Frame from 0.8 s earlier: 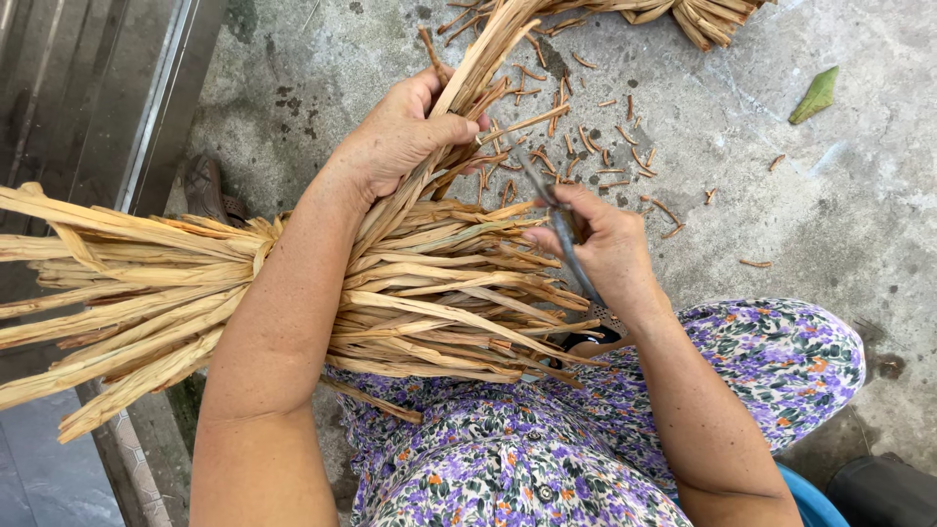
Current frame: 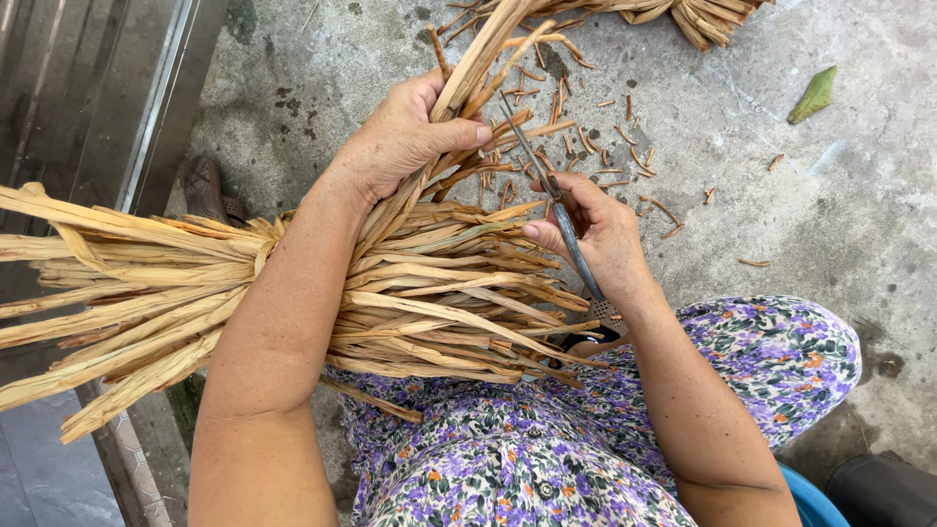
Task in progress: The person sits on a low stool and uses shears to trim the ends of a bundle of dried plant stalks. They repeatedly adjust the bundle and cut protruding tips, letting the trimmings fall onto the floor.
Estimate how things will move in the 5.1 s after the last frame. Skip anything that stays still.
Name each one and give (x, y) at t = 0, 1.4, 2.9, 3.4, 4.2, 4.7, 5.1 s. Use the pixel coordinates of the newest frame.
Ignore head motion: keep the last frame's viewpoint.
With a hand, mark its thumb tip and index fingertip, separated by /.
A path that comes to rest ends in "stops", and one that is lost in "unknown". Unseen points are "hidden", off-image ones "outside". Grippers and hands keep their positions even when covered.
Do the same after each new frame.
large metal shears: (555, 202) (567, 198) (613, 157) (681, 140) (627, 211) (558, 183) (540, 194)
left hand: (490, 134)/(489, 101) (491, 127)/(495, 110) (488, 129)/(510, 139) (496, 145)/(523, 139) (507, 153)/(522, 134) (493, 170)/(484, 153) (482, 171)/(473, 175)
right hand: (525, 230)/(538, 187) (529, 226)/(547, 193) (573, 183)/(586, 161) (642, 163)/(653, 124) (577, 215)/(615, 166) (530, 216)/(555, 171) (517, 237)/(542, 187)

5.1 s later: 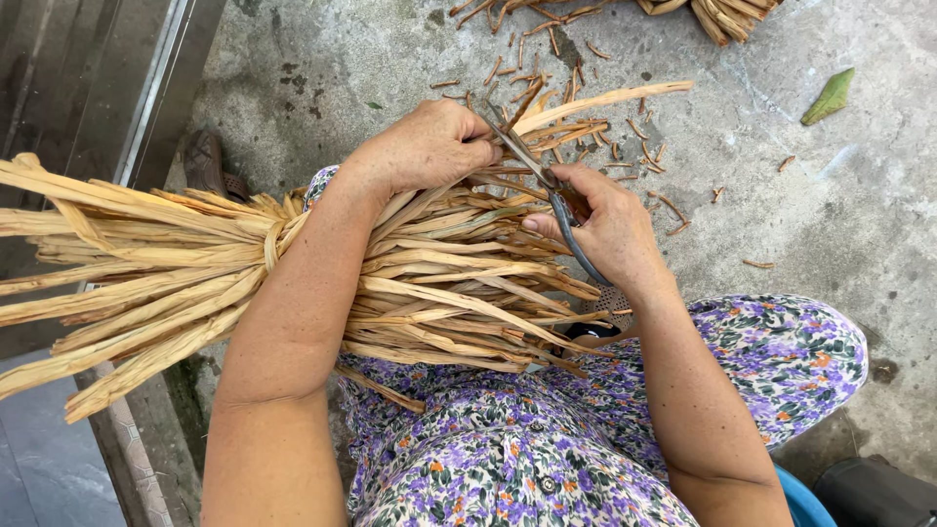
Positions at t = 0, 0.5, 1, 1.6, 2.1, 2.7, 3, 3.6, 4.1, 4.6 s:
tied bundle of dried stalks: (366, 268) (362, 266) (327, 267) (211, 136) outside (431, 65) (460, 68) (477, 83) (470, 87) (467, 88)
large metal shears: (549, 183) (570, 179) (500, 226) (817, 116) (858, 93) (709, 95) (704, 71) (729, 49) (719, 50) (718, 52)
left hand: (491, 157)/(482, 161) (479, 128)/(476, 129) (343, 324)/(318, 166) (211, 197)/(192, 112) outside (402, 45)/(417, 11) (427, 58)/(501, 47) (431, 85)/(511, 85) (428, 83)/(513, 87) (425, 80)/(514, 90)
right hand: (524, 226)/(551, 176) (530, 215)/(547, 180) (493, 275)/(508, 214) (811, 116)/(783, 104) (802, 112)/(809, 86) (658, 150)/(721, 76) (656, 110)/(715, 51) (682, 96)/(744, 33) (668, 98)/(727, 43) (666, 100)/(717, 50)

